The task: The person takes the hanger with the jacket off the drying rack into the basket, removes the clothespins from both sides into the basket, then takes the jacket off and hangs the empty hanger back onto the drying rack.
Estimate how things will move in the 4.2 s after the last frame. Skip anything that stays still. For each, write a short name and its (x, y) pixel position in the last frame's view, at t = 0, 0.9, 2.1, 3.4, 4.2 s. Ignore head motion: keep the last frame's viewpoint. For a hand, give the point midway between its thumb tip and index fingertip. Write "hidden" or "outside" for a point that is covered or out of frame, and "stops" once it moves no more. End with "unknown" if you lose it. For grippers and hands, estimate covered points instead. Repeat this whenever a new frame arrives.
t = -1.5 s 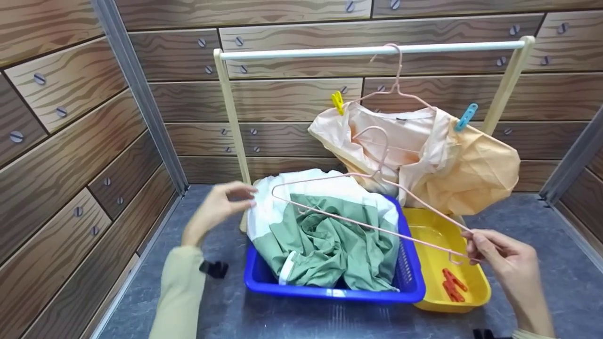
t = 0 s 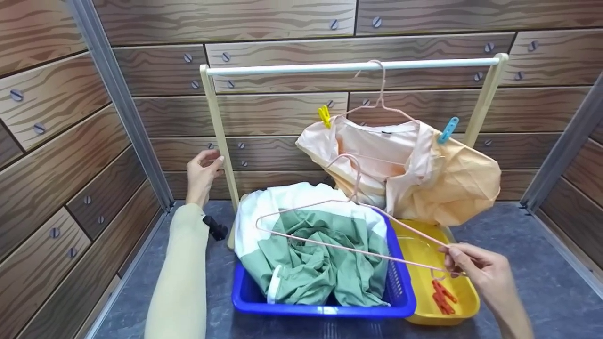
pink wire hanger: (351, 224) (351, 165) (308, 133) (297, 136) (297, 136)
left hand: (234, 160) (234, 160) (234, 161) (259, 212) (288, 212)
right hand: (451, 251) (439, 202) (381, 148) (373, 211) (357, 215)

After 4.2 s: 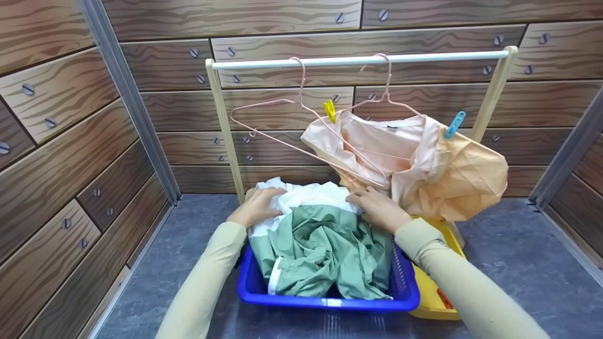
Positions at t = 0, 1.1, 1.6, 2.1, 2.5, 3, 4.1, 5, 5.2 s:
left hand: (293, 206) (285, 188) (299, 210) (297, 250) (289, 252) (278, 251) (281, 218) (290, 215) (299, 227)
right hand: (361, 210) (367, 200) (368, 218) (376, 256) (375, 251) (381, 255) (371, 221) (357, 221) (363, 229)

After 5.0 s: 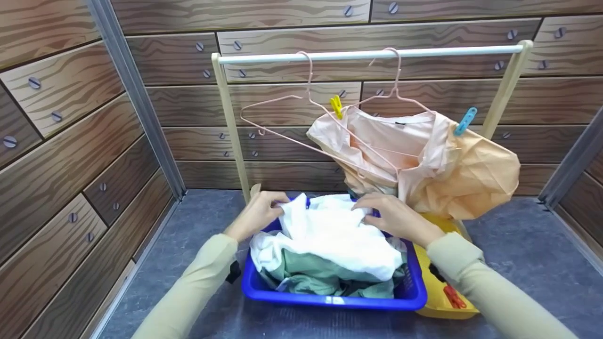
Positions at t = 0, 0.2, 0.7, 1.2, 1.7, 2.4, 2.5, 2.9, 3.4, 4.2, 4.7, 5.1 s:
pink wire hanger: (395, 104) (395, 104) (395, 104) (395, 104) (395, 104) (395, 104) (395, 104) (395, 104) (395, 104) (394, 105) (394, 105) (411, 88)
blue clothespin: (465, 121) (465, 121) (465, 121) (465, 121) (465, 121) (465, 121) (465, 121) (465, 121) (465, 121) (465, 121) (465, 121) (487, 106)
yellow clothespin: (336, 106) (336, 106) (336, 106) (336, 106) (336, 106) (336, 106) (336, 106) (336, 106) (336, 106) (336, 106) (336, 106) (346, 90)
left hand: (295, 212) (305, 224) (305, 259) (307, 262) (302, 257) (280, 215) (269, 201) (246, 170) (246, 153) stops
right hand: (363, 218) (370, 227) (379, 252) (374, 261) (376, 256) (398, 244) (403, 243) (415, 253) (442, 237) (482, 147) (478, 140) (496, 129)

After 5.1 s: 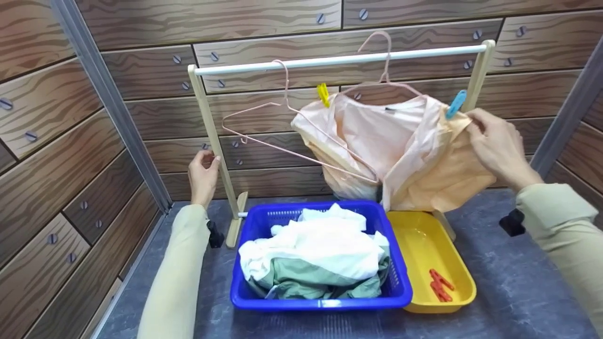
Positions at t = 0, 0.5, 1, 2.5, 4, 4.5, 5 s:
peach and light blue jacket: (401, 151) (416, 150) (420, 159) (427, 213) (354, 206) (332, 210) (314, 199)
pink wire hanger: (384, 90) (408, 87) (415, 100) (471, 206) (334, 195) (307, 181) (297, 155)
blue clothespin: (456, 104) (487, 98) (498, 111) (533, 217) (404, 197) (380, 182) (378, 159)
yellow clothespin: (323, 95) (338, 94) (339, 107) (390, 200) (266, 204) (238, 193) (221, 168)
left hand: (229, 161) (246, 145) (332, 119) (379, 210) (271, 223) (242, 210) (227, 187)
right hand: (467, 126) (494, 123) (503, 135) (531, 229) (422, 215) (400, 204) (399, 184)

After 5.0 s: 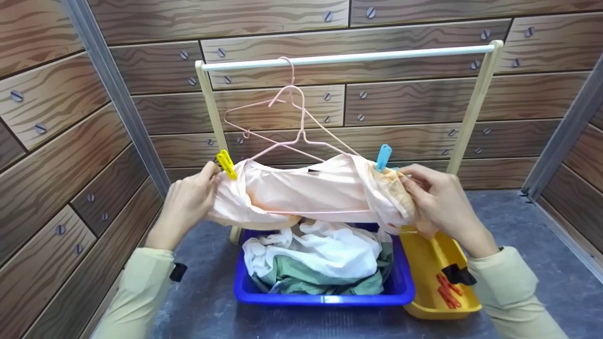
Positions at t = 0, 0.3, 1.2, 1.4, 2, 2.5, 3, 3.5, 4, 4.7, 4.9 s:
peach and light blue jacket: (318, 196) (322, 206) (335, 218) stops
pink wire hanger: (302, 153) (308, 166) (315, 194) (312, 197) (316, 202) (314, 206) (312, 204) (304, 199) stops
blue clothespin: (383, 157) (388, 174) (393, 206) (391, 208) (395, 215) (393, 224) (408, 213) (462, 225) (468, 263) (456, 300) (456, 300)
yellow clothespin: (226, 164) (234, 181) (239, 201) (237, 207) (239, 209) (235, 213) (235, 211) (230, 211) (231, 211) (235, 212) (236, 211)
left hand: (232, 182) (239, 197) (246, 215) (245, 219) (245, 222) stops
right hand: (404, 183) (408, 196) (418, 226) (413, 225) (403, 214) (406, 226) (429, 218) (472, 225) (469, 260) (439, 244) (392, 253)

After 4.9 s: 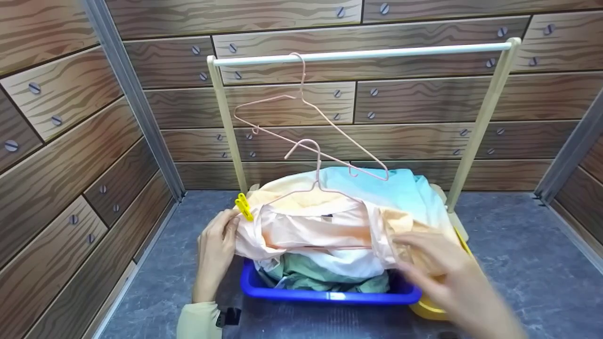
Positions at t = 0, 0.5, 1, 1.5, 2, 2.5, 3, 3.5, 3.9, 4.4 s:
peach and light blue jacket: (344, 218) (347, 208) (351, 212) (352, 212) (353, 212) (354, 210) (339, 221) stops
pink wire hanger: (316, 198) (317, 194) (321, 195) (325, 197) (326, 197) (328, 192) (326, 196) (325, 201) (324, 200) (322, 196)
yellow clothespin: (244, 206) (245, 208) (245, 203) (246, 208) (249, 201) (265, 191) (309, 196) (375, 207) (425, 224) (478, 245)
right hand: (400, 252) (288, 229) (257, 207) (255, 214) (258, 203) (273, 196) (322, 199) (391, 210) (439, 226) (482, 243)

